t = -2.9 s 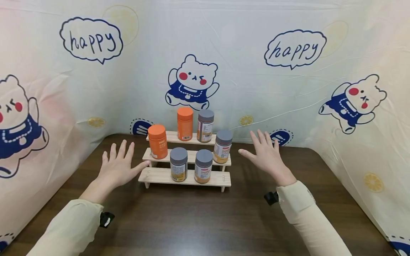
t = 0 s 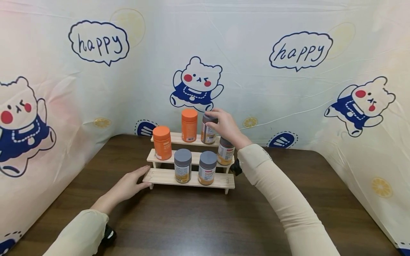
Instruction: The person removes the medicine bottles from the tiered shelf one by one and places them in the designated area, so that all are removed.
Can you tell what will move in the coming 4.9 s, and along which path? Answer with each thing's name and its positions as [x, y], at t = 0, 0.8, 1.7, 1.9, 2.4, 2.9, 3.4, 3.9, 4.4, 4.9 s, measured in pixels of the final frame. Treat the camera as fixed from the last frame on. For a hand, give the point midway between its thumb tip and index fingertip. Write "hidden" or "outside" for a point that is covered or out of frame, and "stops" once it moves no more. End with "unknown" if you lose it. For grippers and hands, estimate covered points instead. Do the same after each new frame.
gray-capped medicine bottle with dark label: [209, 129] [210, 129] [228, 113] [237, 112] [253, 123] [257, 138] [255, 151] [255, 159] stops
right hand: [199, 118] [201, 117] [223, 100] [233, 100] [250, 111] [253, 127] [251, 142] [250, 151] stops

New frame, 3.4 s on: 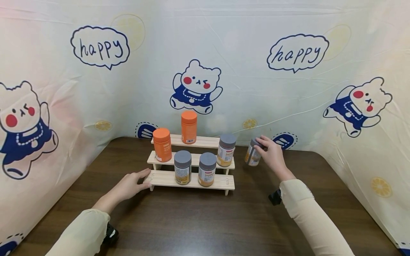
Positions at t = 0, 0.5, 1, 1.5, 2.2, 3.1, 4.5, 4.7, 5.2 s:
gray-capped medicine bottle with dark label: [254, 152] [254, 160] stops
right hand: [250, 143] [249, 151] [250, 153] [250, 154] [250, 154] [250, 141] [199, 110] [194, 111] [182, 116]

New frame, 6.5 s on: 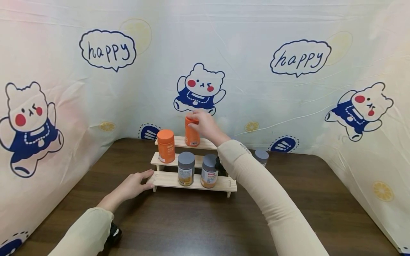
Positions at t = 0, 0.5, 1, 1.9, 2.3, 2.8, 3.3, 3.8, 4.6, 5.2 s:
orange medicine bottle: [192, 130] [196, 127] [206, 122] [231, 116] [246, 117] [266, 124] [282, 135] [284, 150] [276, 165] [274, 166]
right hand: [181, 121] [186, 116] [196, 110] [224, 103] [241, 105] [264, 112] [280, 123] [281, 140] [273, 156] [270, 160]

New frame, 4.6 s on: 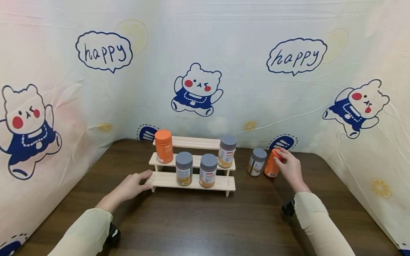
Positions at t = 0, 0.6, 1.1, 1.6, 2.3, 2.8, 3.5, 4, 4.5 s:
right hand: [270, 155] [268, 158] [268, 158] [268, 159] [266, 148] [253, 140] [230, 141] [222, 144] [219, 145]

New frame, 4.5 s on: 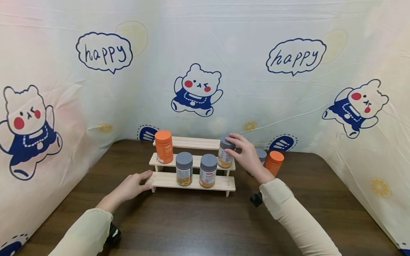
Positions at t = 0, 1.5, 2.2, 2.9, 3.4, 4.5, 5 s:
gray-capped medicine bottle with white and yellow label: [227, 152] [229, 151] [243, 144] [275, 139] [295, 142] [292, 165] [289, 167]
right hand: [219, 145] [223, 143] [239, 135] [273, 128] [295, 131] [289, 156] [286, 159]

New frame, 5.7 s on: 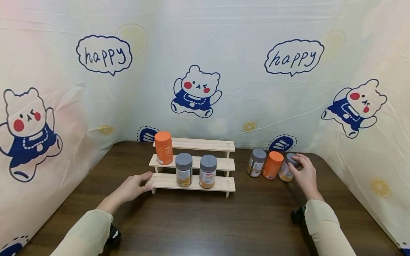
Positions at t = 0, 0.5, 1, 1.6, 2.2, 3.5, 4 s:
right hand: [286, 161] [286, 161] [285, 158] [275, 144] [244, 131] [174, 134] [156, 143]

